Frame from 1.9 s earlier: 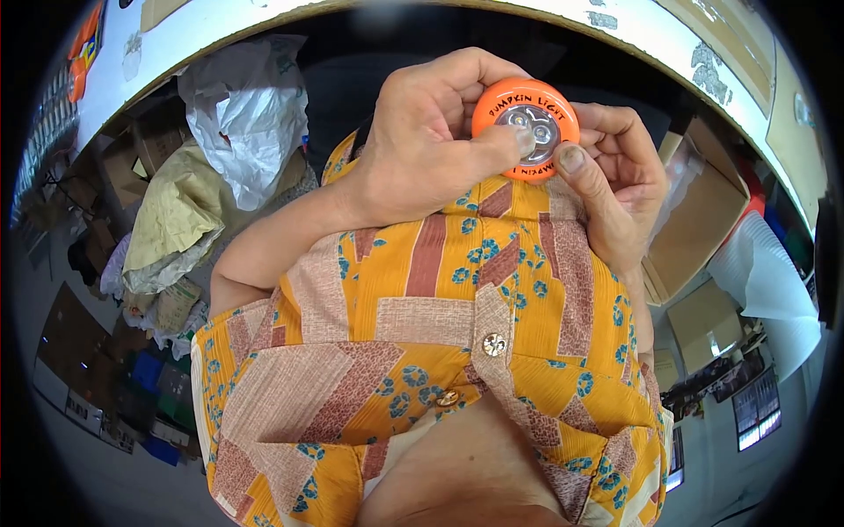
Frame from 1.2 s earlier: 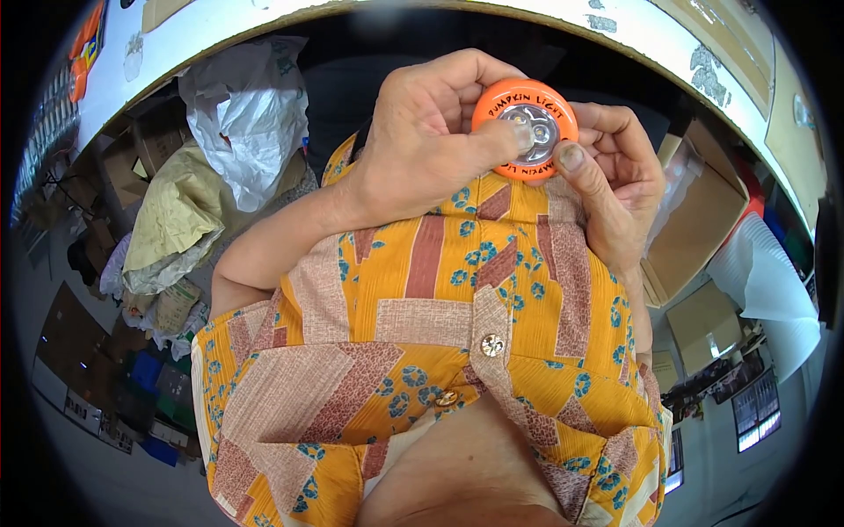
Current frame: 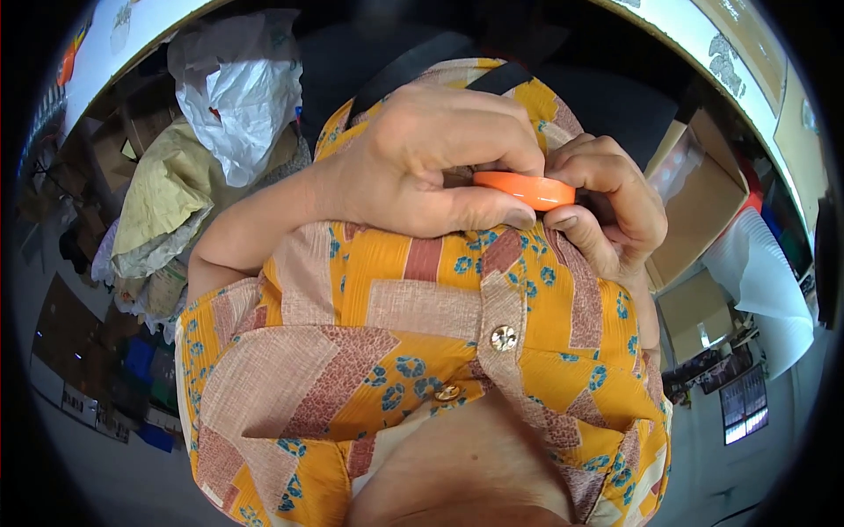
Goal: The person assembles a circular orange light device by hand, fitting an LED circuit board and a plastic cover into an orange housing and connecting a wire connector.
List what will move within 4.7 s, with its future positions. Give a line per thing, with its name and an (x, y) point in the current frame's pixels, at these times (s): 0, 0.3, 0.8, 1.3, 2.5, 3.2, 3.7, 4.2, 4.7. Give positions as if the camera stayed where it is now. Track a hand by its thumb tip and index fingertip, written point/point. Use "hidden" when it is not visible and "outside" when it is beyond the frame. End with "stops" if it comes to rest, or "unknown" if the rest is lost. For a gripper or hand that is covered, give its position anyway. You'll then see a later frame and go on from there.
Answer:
round orange pumpkin light: (524, 190) (570, 129) (554, 124) (556, 122) (569, 143) (585, 136) (551, 165) (579, 145) (561, 204)
left hand: (515, 215)/(528, 171) (536, 148)/(549, 101) (557, 144)/(560, 101) (561, 141)/(568, 94) (537, 172)/(550, 118) (551, 163)/(565, 120) (523, 195)/(547, 141) (549, 160)/(565, 134) (540, 231)/(551, 183)
right hand: (540, 220)/(561, 174) (624, 130)/(610, 109) (601, 128)/(595, 112) (607, 120)/(598, 96) (624, 166)/(614, 117) (630, 155)/(615, 124) (580, 191)/(584, 140) (619, 152)/(606, 135) (591, 223)/(580, 183)

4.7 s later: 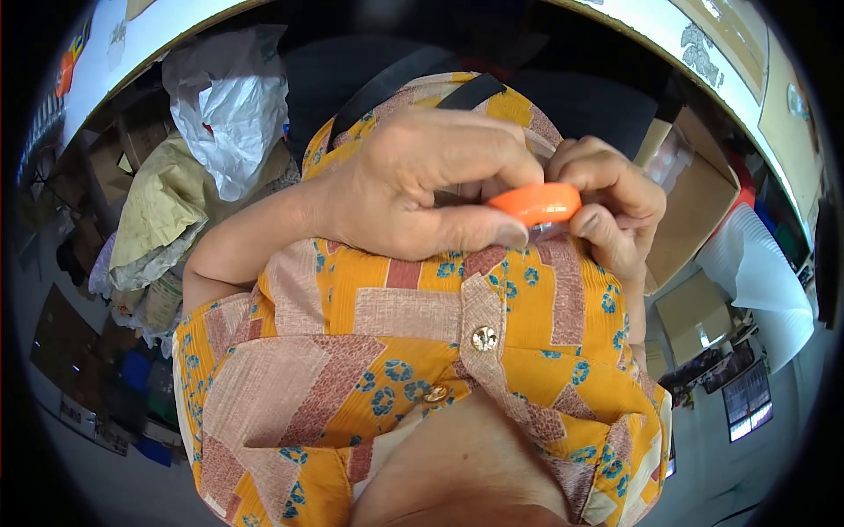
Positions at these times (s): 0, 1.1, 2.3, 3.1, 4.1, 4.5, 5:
round orange pumpkin light: (535, 207) (531, 94) (542, 106) (545, 101) outside hidden outside
white connector with green wires: hidden hidden hidden hidden hidden (791, 127) (802, 144)
left hand: (514, 234)/(524, 186) (540, 113)/(541, 71) (519, 135)/(534, 74) (509, 116)/(550, 84) outside unknown
right hand: (567, 224)/(556, 186) (589, 91)/(573, 76) (560, 133)/(590, 112) (555, 143)/(588, 143) unknown

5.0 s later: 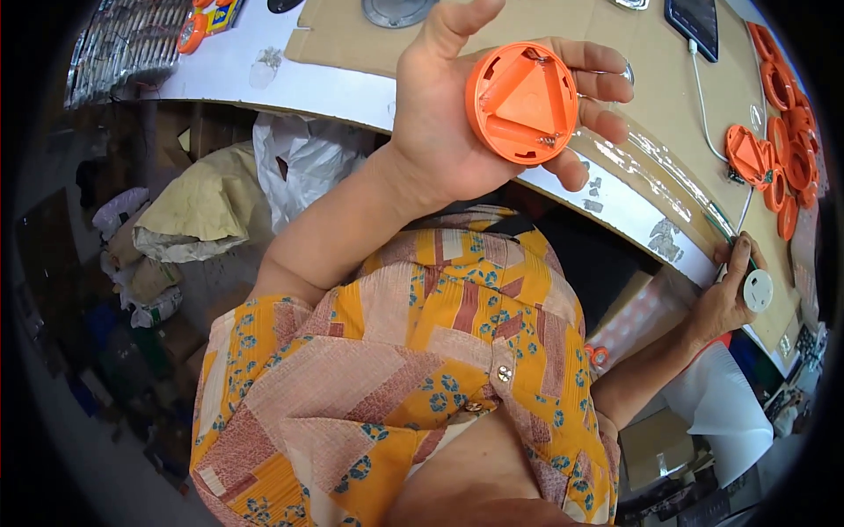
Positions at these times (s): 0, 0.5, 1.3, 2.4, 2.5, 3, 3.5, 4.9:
round orange pumpkin light: (522, 103) (513, 122) (514, 135) (582, 149) (582, 148) (584, 147) (582, 179) (592, 170)
white connector with green wires: (757, 289) (736, 295) (726, 297) (649, 309) (640, 312) (647, 306) (621, 308) (600, 317)
left hand: outside/(611, 55) (446, 35)/(619, 67) (456, 22)/(630, 117) (597, 189)/(609, 79) (597, 186)/(609, 82) (573, 155)/(599, 88) (579, 177)/(630, 143) (584, 180)/(592, 141)
right hand: (742, 243)/(743, 236) (731, 245)/(739, 241) (725, 238)/(730, 228) (608, 200)/(624, 195) (603, 200)/(622, 196) (608, 194)/(627, 190) (605, 193)/(619, 196) (597, 211)/(614, 215)

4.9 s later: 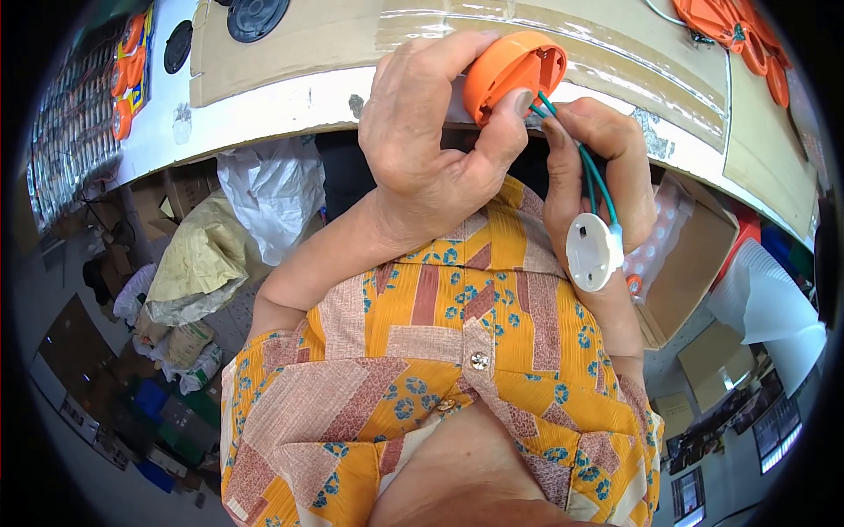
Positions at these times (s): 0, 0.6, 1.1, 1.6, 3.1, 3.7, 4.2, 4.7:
round orange pumpkin light: (514, 79) (516, 79) (529, 74) (506, 75) (410, 27) (392, 25) (443, 41) (490, 12)
white connector with green wires: (593, 249) (590, 252) (618, 267) (763, 139) (771, 120) stops
black round plastic cover: (178, 46) (178, 46) (178, 46) (178, 46) hidden (644, 60) (627, 51) (623, 40)
left hand: (513, 95)/(493, 46) (510, 94)/(474, 34) (516, 90)/(494, 40) (490, 92)/(457, 45) (412, 22)/(386, 1) (384, 22)/outside (419, 5)/outside (426, 48)/outside
right hand: (548, 126)/(567, 122) (546, 131)/(564, 127) (561, 140)/(585, 133) (778, 151)/(784, 139) (178, 36)/(184, 22) (676, 58)/(677, 45) (630, 111)/(672, 58) (618, 75)/(653, 28)

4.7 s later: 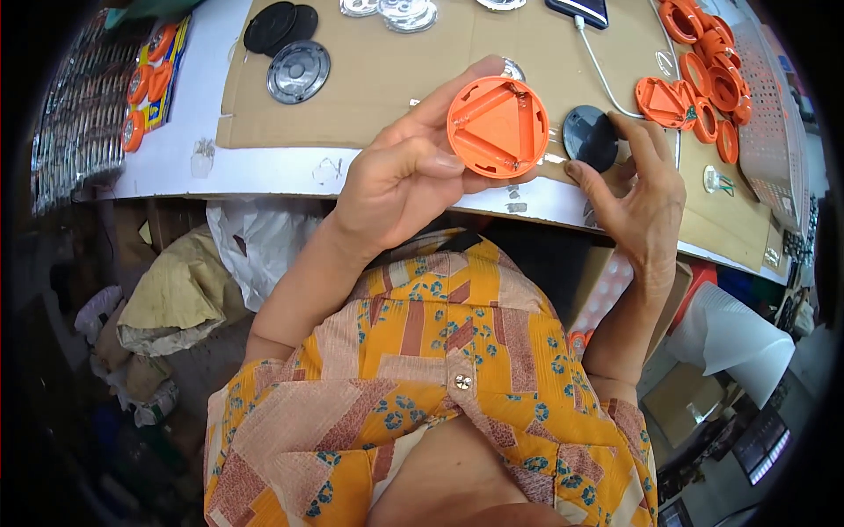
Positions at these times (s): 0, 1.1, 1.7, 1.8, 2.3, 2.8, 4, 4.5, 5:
round orange pumpkin light: (497, 126) (503, 144) (501, 172) (504, 171) (507, 176) (505, 172) (506, 154) (505, 159) (514, 158)
black round plastic cover: (589, 138) (558, 157) (534, 165) (531, 160) (532, 154) (531, 143) (534, 154) (534, 154) (538, 160)
left hand: (454, 157)/(497, 73) (477, 156)/(512, 105) (461, 119)/(529, 162) (461, 113)/(534, 162) (473, 110)/(536, 169) (476, 101)/(534, 167) (466, 110)/(530, 148) (485, 165)/(524, 121) (511, 206)/(526, 101)
right hand: (582, 167)/(615, 126) (556, 217)/(561, 108) (545, 226)/(547, 104) (545, 220)/(546, 100) (540, 207)/(544, 94) (540, 194)/(542, 87) (539, 219)/(557, 101) (540, 225)/(553, 115) (525, 233)/(559, 121)

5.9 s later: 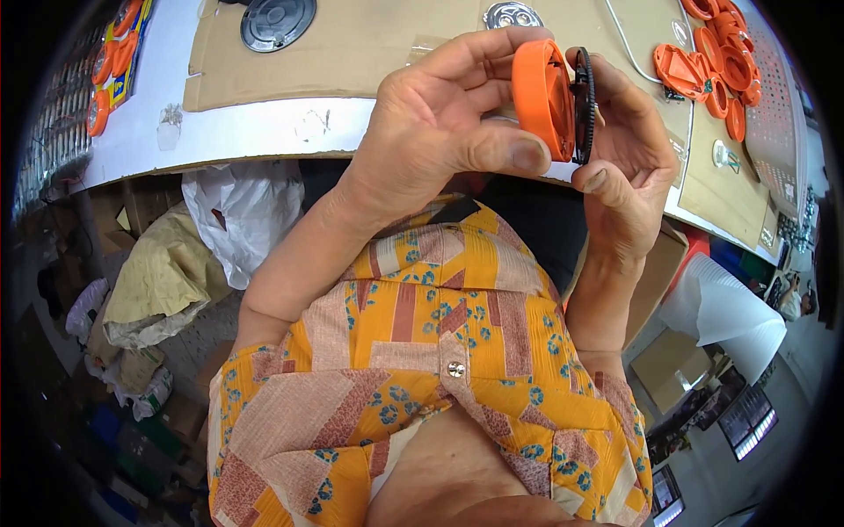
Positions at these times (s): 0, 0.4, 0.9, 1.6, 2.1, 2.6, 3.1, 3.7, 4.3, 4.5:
round orange pumpkin light: (543, 101) (542, 100) (550, 104) (543, 100) (549, 113) (555, 124) (557, 136) (553, 138) (557, 147) (547, 142)
black round plastic cover: (583, 105) (607, 120) (627, 110) (636, 118) (617, 130) (605, 134) (582, 136) (578, 140) (573, 148) (565, 145)
left hand: (541, 158)/(538, 37) (541, 151)/(528, 38) (554, 163)/(540, 37) (531, 128)/(544, 48) (543, 177)/(539, 39) (546, 194)/(550, 46) (542, 216)/(563, 62) (536, 224)/(564, 70) (548, 191)/(566, 80) (545, 177)/(566, 84)
right hand: (573, 177)/(598, 62) (610, 197)/(612, 62) (649, 170)/(635, 58) (638, 189)/(637, 56) (577, 200)/(656, 66) (563, 200)/(645, 67) (552, 222)/(605, 79) (547, 209)/(604, 90) (547, 208)/(603, 101) (540, 204)/(595, 100)

